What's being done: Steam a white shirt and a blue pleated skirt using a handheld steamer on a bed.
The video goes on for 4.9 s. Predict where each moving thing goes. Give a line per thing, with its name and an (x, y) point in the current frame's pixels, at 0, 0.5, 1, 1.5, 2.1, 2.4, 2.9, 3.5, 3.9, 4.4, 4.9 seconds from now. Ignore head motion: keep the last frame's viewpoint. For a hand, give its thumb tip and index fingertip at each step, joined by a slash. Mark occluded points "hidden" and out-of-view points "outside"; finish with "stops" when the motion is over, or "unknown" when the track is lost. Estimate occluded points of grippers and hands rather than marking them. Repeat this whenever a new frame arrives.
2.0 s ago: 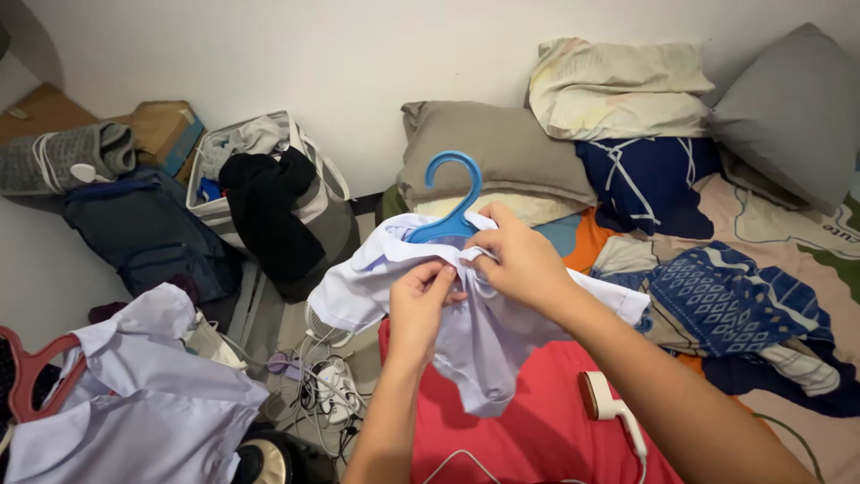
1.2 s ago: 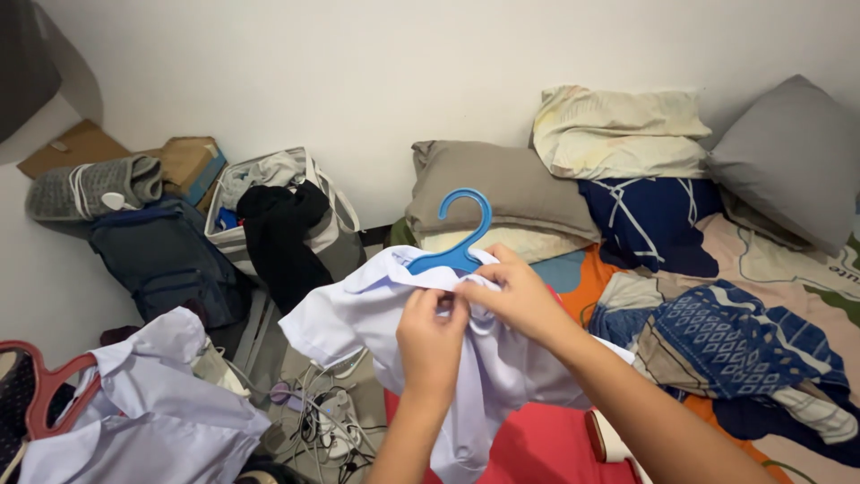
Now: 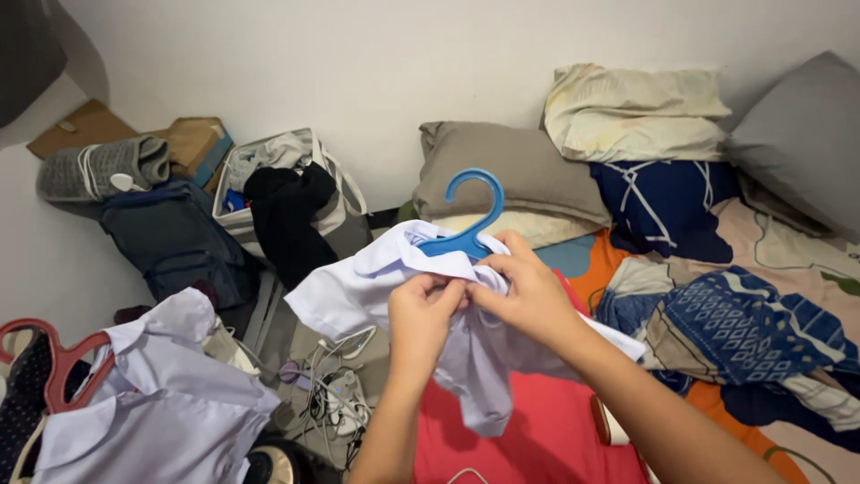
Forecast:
white collared shirt: (473, 339) (487, 343) (492, 371) (507, 305) (480, 314) (463, 285) (470, 286) (500, 298) (478, 293) (466, 323) (425, 327)
blue plastic hanger: (464, 239) (459, 243) (470, 263) (497, 218) (443, 205) (405, 179) (427, 196) (492, 164) (506, 163) (474, 185) (394, 204)
left hand: (462, 278)/(465, 276) (463, 281)/(459, 274) (372, 286)/(409, 284) (439, 272)/(409, 224) (389, 255)/(381, 251) (364, 239)/(358, 240) (364, 249)/(365, 241) (347, 265)/(338, 235) (280, 252)/(287, 250) (356, 272)/(353, 260) (322, 286)/(299, 291)
right hand: (474, 291)/(474, 274) (476, 293)/(476, 278) (506, 283)/(497, 282) (531, 240)/(522, 240) (619, 184)/(609, 171) (632, 196)/(635, 194) (646, 173)/(645, 169) (559, 210)/(568, 197) (550, 221)/(561, 204) (521, 223)/(532, 214) (452, 252)/(464, 212)

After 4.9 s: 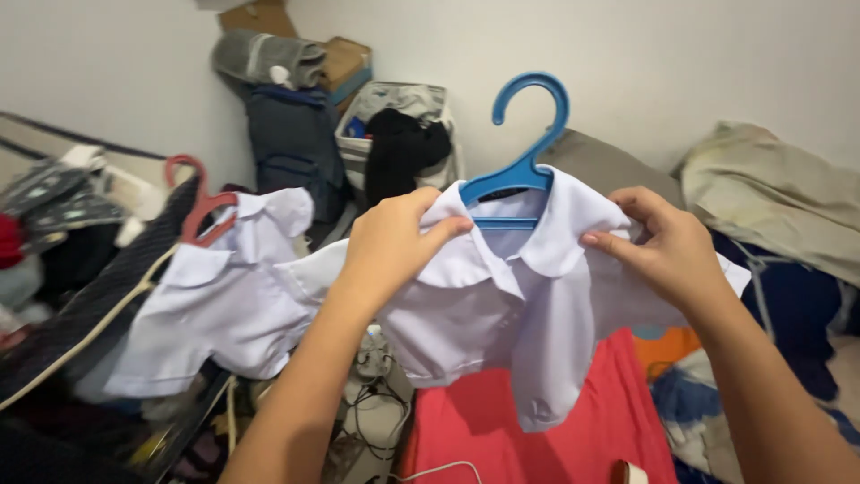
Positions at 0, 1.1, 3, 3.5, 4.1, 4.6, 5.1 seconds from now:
white collared shirt: (504, 302) (322, 307) (308, 323) stops
blue plastic hanger: (517, 177) (215, 268) (326, 297) stops
left hand: (470, 224)/(436, 221) (202, 350)/(180, 319) (507, 350)/(492, 347) unknown
right hand: (586, 242)/(608, 210) (204, 259)/(223, 247) (492, 292)/(520, 288) unknown

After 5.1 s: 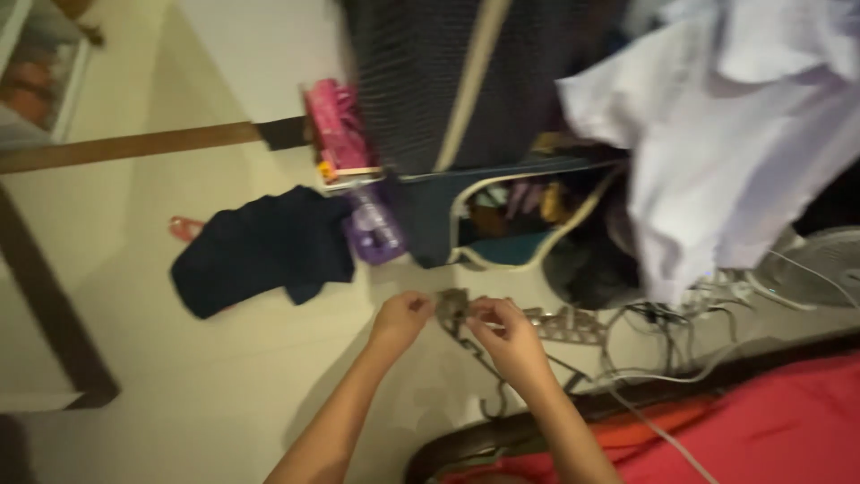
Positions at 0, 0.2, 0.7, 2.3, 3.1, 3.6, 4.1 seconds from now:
navy pleated skirt with straps: (266, 249) (266, 249) (266, 249) outside outside outside outside
salmon-red plastic hanger: (185, 229) (185, 229) (185, 229) outside outside hidden hidden
left hand: (432, 306)/(429, 302) (395, 280)/(386, 271) (374, 244)/(349, 243) unknown
right hand: (474, 321)/(477, 308) (429, 316)/(432, 306) (420, 310)/(420, 301) outside outside unknown

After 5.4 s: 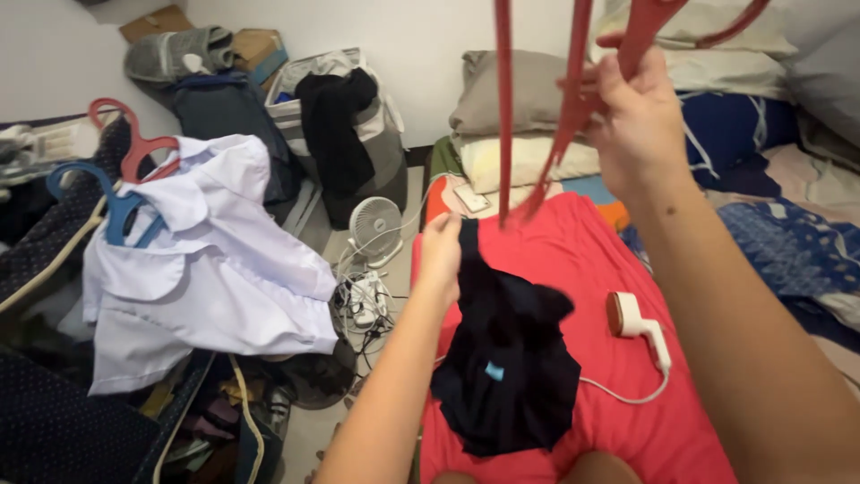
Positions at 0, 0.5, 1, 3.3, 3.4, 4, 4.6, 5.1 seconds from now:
navy pleated skirt with straps: (508, 363) (503, 380) (477, 352) (506, 294) (523, 273) (555, 195) (514, 211) (590, 214)
salmon-red plastic hanger: (591, 87) (430, 188) (287, 358) (355, 325) (355, 325) hidden hidden hidden
left hand: (453, 211)/(458, 211) (421, 250)/(430, 252) (344, 407)/(354, 406) unknown
right hand: (598, 63)/(594, 51) (458, 300)/(453, 276) (409, 322)/(408, 332) (597, 65)/(566, 73) (606, 50)/(578, 60) (633, 34)/outside (564, 266)/(566, 261) (625, 57)/(607, 57)

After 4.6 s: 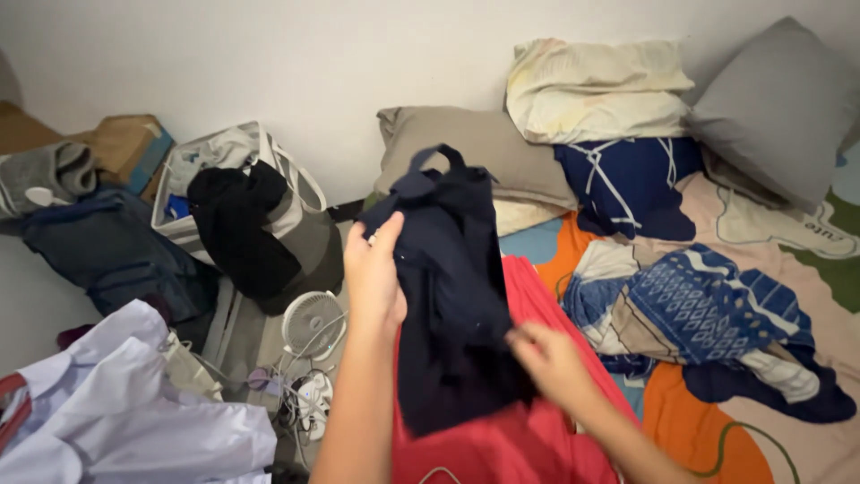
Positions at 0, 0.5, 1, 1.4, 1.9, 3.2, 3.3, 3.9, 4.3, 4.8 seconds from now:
navy pleated skirt with straps: (450, 302) (530, 307) (544, 283) (480, 311) (464, 330) (451, 370) (464, 351) (593, 353) (532, 397) (473, 429)
left hand: (395, 216)/(388, 203) (501, 312)/(481, 274) (413, 194)/(437, 192) (465, 178)/(499, 186) (408, 227)/(429, 224) (326, 273)/(354, 261) (312, 292)/(342, 281) (489, 284)/(484, 262) (434, 200)/(425, 165) (473, 168)/(459, 112)
right hand: (513, 344)/(513, 334) (532, 147)/(513, 143) (646, 117)/(667, 111) (505, 323)/(495, 327) (490, 322)/(485, 315) (493, 307)/(489, 315) (530, 265)/(517, 281) (538, 177)/(528, 203) (569, 183)/(576, 181) (472, 345)/(478, 364)

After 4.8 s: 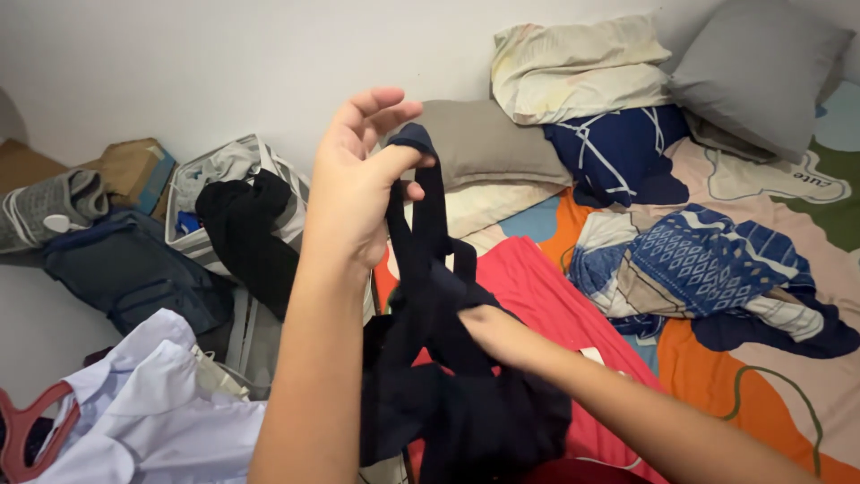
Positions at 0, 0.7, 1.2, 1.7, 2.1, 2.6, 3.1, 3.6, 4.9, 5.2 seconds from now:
navy pleated skirt with straps: (457, 397) (539, 284) (505, 314) (474, 322) (424, 363) (384, 351) (546, 316) (500, 391) (499, 401) (501, 399)
left hand: (417, 147)/(399, 96) (351, 191)/(359, 175) (452, 316)/(407, 271) (313, 340)/(335, 319) (357, 266)/(383, 252) (293, 287)/(321, 269) (384, 323)/(384, 304) (466, 300)/(471, 293) (471, 316)/(470, 309) (473, 319)/(472, 311)
right hand: (455, 322)/(463, 340) (496, 132)/(492, 103) (526, 61)/(523, 72) (625, 64)/(614, 83) (521, 313)/(497, 273) (480, 318)/(470, 306) (482, 286)/(475, 282) (494, 278)/(494, 276) (487, 299)/(485, 304) (484, 299)/(483, 305)

